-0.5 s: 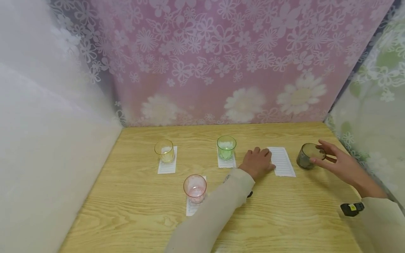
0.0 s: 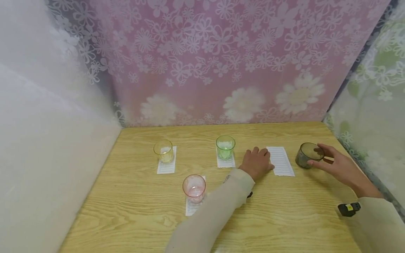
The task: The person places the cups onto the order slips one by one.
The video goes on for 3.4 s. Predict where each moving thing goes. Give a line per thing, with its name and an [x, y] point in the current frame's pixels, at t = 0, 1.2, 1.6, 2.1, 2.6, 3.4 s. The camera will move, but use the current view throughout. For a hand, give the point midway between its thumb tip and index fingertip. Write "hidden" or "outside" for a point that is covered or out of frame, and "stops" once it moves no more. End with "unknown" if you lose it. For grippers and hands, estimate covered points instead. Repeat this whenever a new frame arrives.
dark gray glass cup: [308, 155] [306, 154] [301, 153] [295, 153] [291, 154] [287, 155]
right hand: [317, 152] [314, 152] [309, 151] [302, 151] [299, 152] [294, 152]

